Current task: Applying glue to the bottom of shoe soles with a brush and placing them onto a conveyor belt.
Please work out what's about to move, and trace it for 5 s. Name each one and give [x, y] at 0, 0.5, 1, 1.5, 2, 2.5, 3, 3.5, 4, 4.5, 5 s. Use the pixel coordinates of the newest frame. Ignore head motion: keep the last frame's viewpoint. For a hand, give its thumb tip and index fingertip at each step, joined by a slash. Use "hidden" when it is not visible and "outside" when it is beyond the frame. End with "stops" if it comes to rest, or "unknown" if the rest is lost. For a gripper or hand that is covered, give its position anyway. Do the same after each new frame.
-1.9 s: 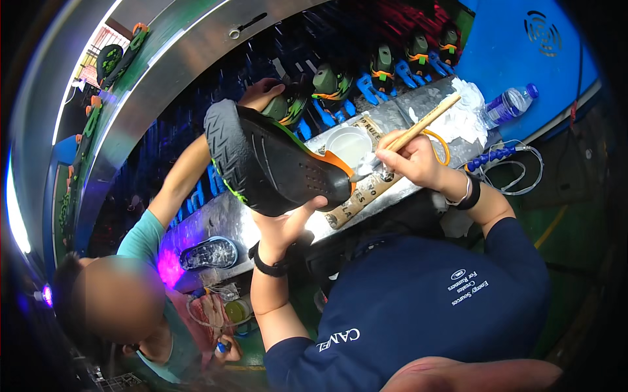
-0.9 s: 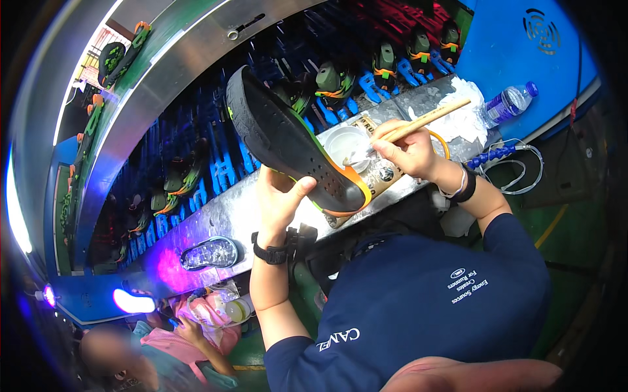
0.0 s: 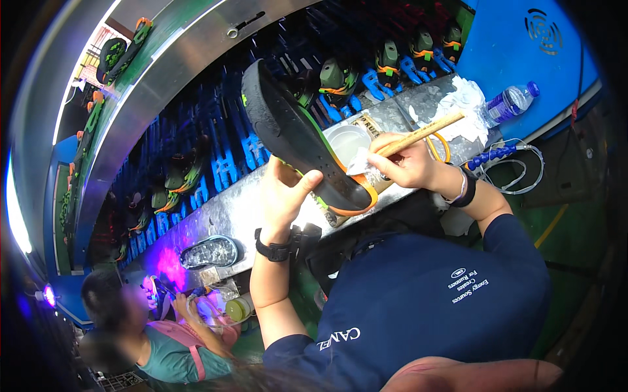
wooden-handled glue brush: [406, 142] [406, 128] [406, 114] [493, 119] [533, 148] [515, 131] [502, 122] [499, 123] [483, 118] [488, 131] [379, 113]
black sole with orange and green trim: [300, 143] [321, 150] [331, 161] [336, 147] outside outside outside outside outside outside hidden
black sole with orange and green trim: [114, 56] [114, 56] [114, 56] [114, 56] [114, 56] [110, 63] [118, 54] [123, 45] [117, 65] [163, 34] [265, 217]
left hand: [319, 174]/[299, 141] [337, 180]/[318, 147] [343, 192]/[327, 158] [338, 152]/[334, 126] outside [98, 70]/[88, 83] [116, 65]/[109, 76] [133, 49]/[129, 60] [82, 115]/[78, 93] [170, 49]/[143, 33] [239, 179]/[280, 165]
right hand: [373, 161]/[372, 159] [369, 144]/[369, 140] [362, 122]/[362, 118] [464, 115]/[462, 112] [519, 137]/[517, 132] [501, 122]/[500, 120] [486, 113]/[484, 112] [478, 115]/[476, 113] [463, 111]/[461, 110] [466, 124]/[465, 121] [358, 131]/[359, 131]

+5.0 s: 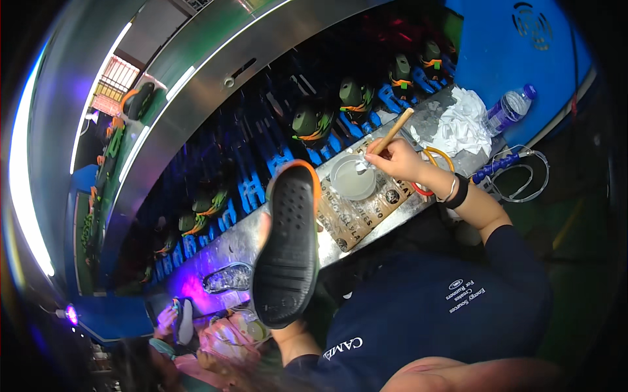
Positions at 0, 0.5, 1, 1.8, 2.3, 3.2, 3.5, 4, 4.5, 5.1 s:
wooden-handled glue brush: [387, 139] [380, 147] [385, 165] [380, 170] [385, 175] [382, 197] [387, 211] [394, 183] [378, 175] [519, 156]
black sole with orange and green trim: [287, 245] [291, 275] [320, 272] [325, 272] [327, 267] [321, 264] [318, 260] [312, 254] [317, 250] [132, 19]
left hand: [262, 213]/[298, 198] [273, 252]/[306, 240] [303, 237]/[327, 225] [300, 237]/[324, 227] [303, 234]/[325, 224] [298, 233]/[307, 203] unknown
right hand: [369, 159]/[370, 158] [365, 168]/[367, 166] [358, 190]/[356, 185] [357, 192]/[356, 191] [357, 194]/[358, 191] [353, 221]/[355, 221] [356, 243]/[355, 241] [361, 210]/[360, 207] [349, 198]/[346, 197] [496, 154]/[489, 154]

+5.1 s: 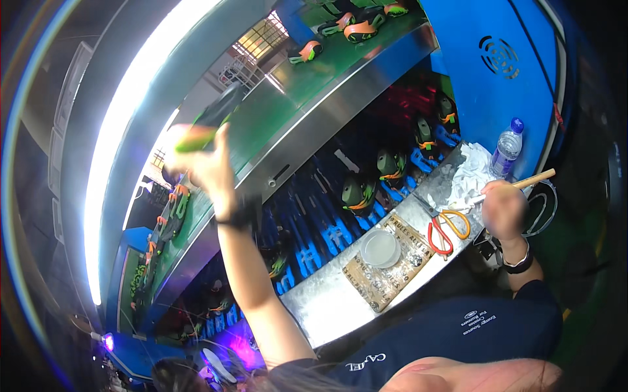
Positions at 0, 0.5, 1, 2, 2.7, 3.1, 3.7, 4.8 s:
wooden-handled glue brush: [508, 188] [508, 188] [493, 189] [428, 208] [401, 218] [398, 219] [396, 230] [400, 226]
black sole with orange and green trim: [209, 122] [276, 71] [276, 71] [276, 71] hidden hidden hidden hidden
black sole with orange and green trim: [209, 171] [211, 164] [206, 164] [249, 219] [329, 318] [341, 314] [353, 312] [364, 308]
left hand: [222, 145]/[185, 147] [215, 150]/[198, 158] [217, 181]/[198, 174] [224, 214]/[236, 201] [323, 304]/[342, 299] [334, 298]/[351, 293] [345, 290]/[361, 284] [343, 289]/[360, 283]
right hand: [487, 194]/[483, 195] [486, 191]/[484, 193] [474, 194]/[472, 196] [411, 228]/[412, 228] [388, 236]/[392, 235] [387, 242]/[391, 240] [375, 249]/[373, 245] [383, 246]/[383, 245]

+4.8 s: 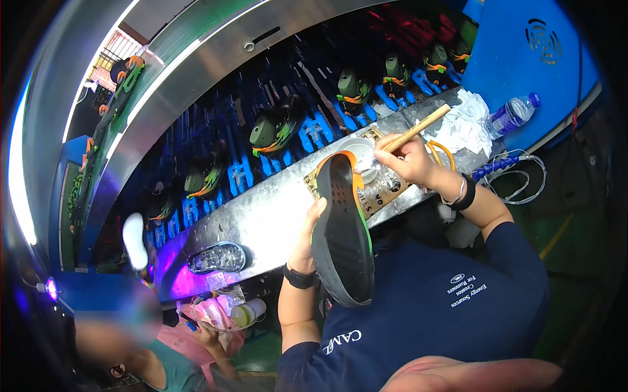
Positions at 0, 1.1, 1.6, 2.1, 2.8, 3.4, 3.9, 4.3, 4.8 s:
wooden-handled glue brush: [404, 138] [408, 155] [417, 175] [416, 150] [412, 171] [411, 141] [426, 139] [419, 128] [495, 133]
black sole with orange and green trim: [342, 229] [347, 218] [341, 210] [337, 212] [336, 209] [344, 213] [338, 204] [327, 202] [237, 86]
left hand: [322, 200]/[342, 197] [328, 188]/[336, 170] [323, 183]/[326, 161] [320, 182]/[325, 159] [322, 183]/[319, 152] [327, 185]/[328, 155] [319, 180]/[331, 174] [335, 199]/[329, 176] [240, 95]/[158, 74]
right hand: [378, 156]/[378, 155] [377, 172]/[376, 171] [385, 200]/[384, 198] [384, 172]/[381, 171] [379, 198]/[380, 197] [382, 152]/[381, 152] [394, 152]/[391, 152] [388, 135]/[388, 134] [474, 128]/[472, 121]

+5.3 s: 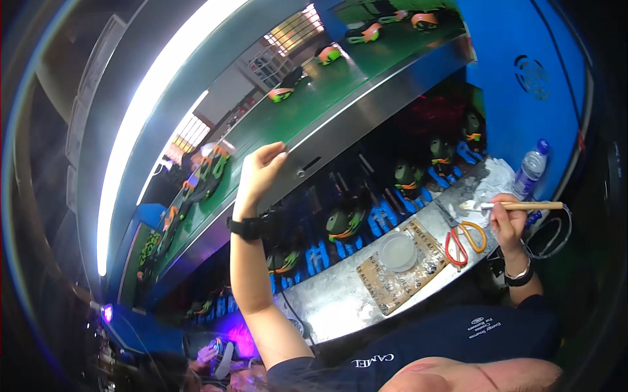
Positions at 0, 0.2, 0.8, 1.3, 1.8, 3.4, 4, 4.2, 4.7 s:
wooden-handled glue brush: [513, 206] [510, 202] [498, 205] [487, 210] [477, 218] [418, 223] [412, 238] stops
black sole with orange and green trim: [216, 165] [212, 165] [206, 174] [212, 190] [227, 192] [350, 319] stops
left hand: [281, 154]/[277, 145] [218, 178]/[210, 179] [194, 194]/[196, 197] [210, 201]/[193, 197] [235, 182]/[215, 168] [323, 330]/[333, 325] [346, 295]/[364, 291] [348, 295]/[365, 291] [351, 294]/[368, 291]
right hand: [497, 205]/[494, 203] [496, 201]/[493, 198] [482, 205]/[480, 203] [468, 213]/[466, 210] [456, 226]/[454, 224] [404, 237]/[405, 233] [393, 256]/[391, 253] stops

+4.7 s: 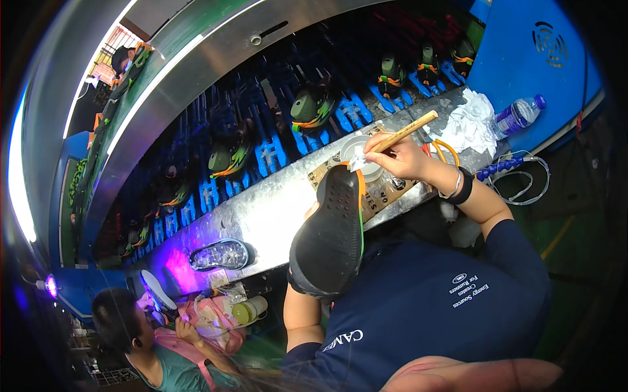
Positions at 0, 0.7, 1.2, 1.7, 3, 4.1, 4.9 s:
wooden-handled glue brush: [394, 139] [404, 140] [404, 143] [396, 156] [407, 134] [446, 150] [476, 146]
black sole with orange and green trim: [330, 233] [345, 233] [348, 231] [343, 223] [331, 215] [284, 196] outside
left hand: [317, 202]/[339, 198] [323, 206]/[341, 193] [331, 208]/[334, 188] [328, 199]/[326, 174] [319, 190]/[315, 160] [255, 194]/[233, 145] [168, 47]/[164, 43]
right hand: [370, 157]/[369, 154] [378, 156]/[376, 154] [376, 157]/[374, 155] [371, 179]/[370, 178] [373, 148]/[372, 144] [421, 165]/[418, 166] [456, 151]/[452, 153]

